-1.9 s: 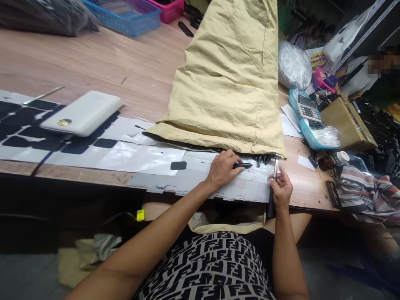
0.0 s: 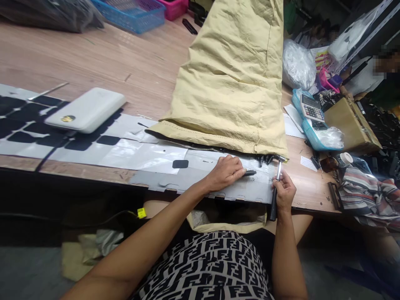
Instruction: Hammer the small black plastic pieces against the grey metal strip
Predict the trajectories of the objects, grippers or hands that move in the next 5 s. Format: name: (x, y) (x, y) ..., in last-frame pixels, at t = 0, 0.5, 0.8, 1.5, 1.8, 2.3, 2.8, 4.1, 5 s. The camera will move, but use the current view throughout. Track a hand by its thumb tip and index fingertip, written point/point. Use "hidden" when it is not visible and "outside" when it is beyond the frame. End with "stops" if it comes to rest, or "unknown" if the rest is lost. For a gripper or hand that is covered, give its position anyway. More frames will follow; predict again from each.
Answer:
small hammer with yellow tip and black handle: (276, 186) (273, 187) (274, 188) (274, 187) (274, 187) (273, 187) (258, 187) (278, 187) (282, 185)
small black plastic piece: hidden hidden hidden (261, 159) (259, 159) (244, 168) (241, 168) (247, 175) hidden
left hand: (245, 170)/(240, 177) (246, 198)/(245, 192) (229, 155)/(226, 141) (265, 162)/(257, 160) (256, 163)/(254, 162) (243, 172)/(242, 168) (242, 171)/(243, 168) (243, 171)/(243, 175) (280, 163)/(275, 160)
right hand: (274, 179)/(279, 167) (272, 180)/(276, 168) (272, 180)/(276, 168) (272, 180)/(277, 168) (272, 180)/(277, 168) (270, 182)/(277, 168) (259, 195)/(256, 178) (277, 181)/(282, 169) (283, 180)/(288, 170)

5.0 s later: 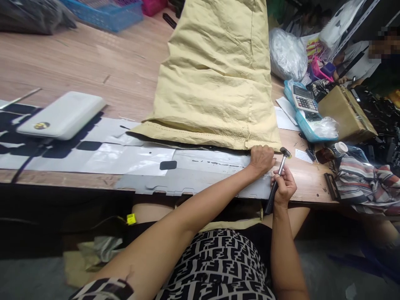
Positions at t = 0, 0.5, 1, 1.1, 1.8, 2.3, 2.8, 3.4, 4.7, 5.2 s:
small hammer with yellow tip and black handle: (277, 179) (274, 180) (261, 181) (254, 181) (251, 184) (275, 181) (273, 182) (272, 183) (251, 182) (270, 181)
small black plastic piece: hidden (242, 171) (236, 169) (234, 169) (232, 169) (236, 166) (241, 201) hidden hidden hidden
small black plastic piece: hidden (256, 155) (256, 155) (256, 155) (256, 155) (256, 155) (256, 155) (257, 156) (233, 166) (237, 165)
left hand: (274, 157)/(269, 155) (240, 174)/(238, 172) (234, 172)/(235, 168) (234, 171)/(235, 169) (234, 170)/(235, 169) (231, 163)/(225, 174) (235, 199)/(233, 201) (258, 162)/(253, 160) (233, 169)/(233, 167) (233, 165)/(230, 170)
right hand: (277, 173)/(283, 164) (274, 174)/(279, 163) (258, 186)/(263, 169) (255, 190)/(253, 174) (253, 192)/(248, 176) (275, 172)/(278, 164) (274, 174)/(277, 164) (271, 174)/(275, 164) (253, 190)/(248, 174) (268, 173)/(271, 164)

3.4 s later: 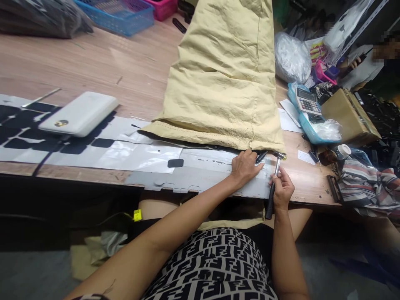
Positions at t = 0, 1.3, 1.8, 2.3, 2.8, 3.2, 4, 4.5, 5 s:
small hammer with yellow tip and black handle: (274, 183) (255, 182) (273, 182) stops
small black plastic piece: (261, 157) (237, 166) (242, 165) (243, 168) hidden hidden hidden hidden hidden
small black plastic piece: hidden hidden hidden hidden hidden hidden (213, 144) (219, 146) (237, 165)
left hand: (261, 163)/(257, 160) (237, 169)/(237, 167) (237, 165)/(234, 170) (237, 165)/(231, 174) (238, 210)/(238, 201) (221, 149)/(214, 150) (215, 146)/(215, 145) (222, 147)/(220, 144) (236, 170)/(235, 165)
right hand: (274, 174)/(278, 165) (256, 190)/(252, 174) (271, 174)/(274, 164) (274, 172)/(276, 164) (270, 174)/(273, 165) (270, 174)/(273, 164) (270, 174)/(273, 165) (270, 174)/(273, 164) (271, 176)/(278, 163)

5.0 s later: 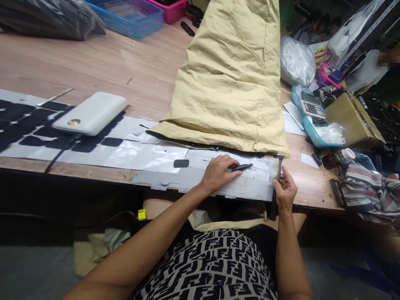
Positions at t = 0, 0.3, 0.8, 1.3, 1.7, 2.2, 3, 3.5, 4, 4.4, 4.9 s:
small hammer with yellow tip and black handle: (277, 184) (265, 184) (257, 184) (254, 183) (252, 183) (253, 183) (272, 184) stops
small black plastic piece: (242, 167) (242, 167) (242, 168) (241, 168) (241, 168) (241, 167) (243, 167) (245, 204) hidden hidden hidden
small black plastic piece: hidden hidden hidden hidden hidden hidden hidden hidden hidden (217, 148) (233, 166)
left hand: (240, 172)/(239, 167) (239, 171)/(236, 171) (240, 171)/(238, 170) (241, 171)/(239, 168) (241, 171)/(240, 167) (241, 171)/(240, 168) (239, 172)/(239, 167) (239, 205)/(240, 200) (225, 159)/(220, 156) (222, 149)/(217, 151) (232, 171)/(230, 164)
right hand: (275, 179)/(282, 166) (263, 190)/(264, 175) (256, 192)/(255, 176) (254, 191)/(252, 174) (253, 192)/(250, 174) (254, 191)/(252, 174) (271, 177)/(275, 166) stops

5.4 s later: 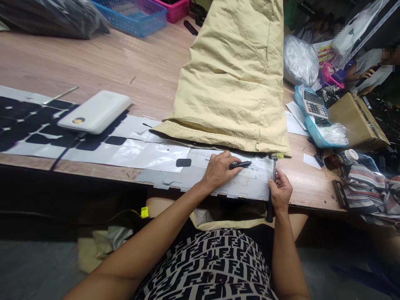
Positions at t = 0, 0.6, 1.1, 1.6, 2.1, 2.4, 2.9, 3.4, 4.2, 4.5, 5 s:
small hammer with yellow tip and black handle: (273, 185) (253, 183) (250, 182) (252, 181) (267, 180) (273, 184) (271, 186) (272, 186) (271, 185) (271, 185) (247, 182)
left hand: (240, 168)/(240, 163) (239, 170)/(240, 166) (238, 170)/(239, 166) (239, 170)/(239, 166) (238, 170)/(239, 166) (240, 173)/(239, 170) (238, 215)/(241, 206) (235, 149)/(231, 146) (228, 168)/(230, 161) (238, 169)/(237, 164) (238, 169)/(236, 166)
right hand: (270, 178)/(275, 167) (252, 191)/(250, 175) (251, 191)/(248, 174) (253, 190)/(250, 172) (265, 182)/(267, 167) (271, 177)/(275, 166) (269, 179)/(273, 167) (269, 179)/(273, 167) (269, 179)/(273, 167) (268, 180)/(271, 167) (248, 190)/(243, 174)

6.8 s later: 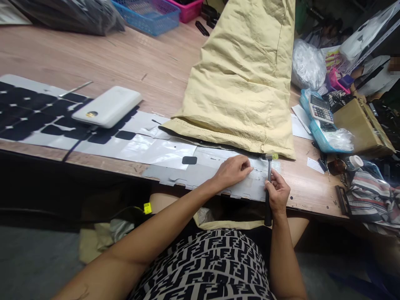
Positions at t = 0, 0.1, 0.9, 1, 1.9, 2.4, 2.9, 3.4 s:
small hammer with yellow tip and black handle: (269, 187) (269, 186) (268, 186) (268, 185) (256, 185) (272, 190) (270, 189) (269, 186)
left hand: (251, 169)/(248, 170) (252, 161)/(249, 159) (243, 171)/(242, 165) (244, 169)/(243, 166) (242, 170)/(243, 167) (244, 177)/(243, 173) (246, 202)/(248, 193) (249, 156)/(247, 154)
right hand: (266, 180)/(270, 168) (266, 180)/(270, 168) (265, 180)/(269, 168) (265, 182)/(268, 169) (256, 192)/(253, 176) (270, 182)/(273, 170) (268, 183)/(271, 170) (266, 184)/(269, 171)

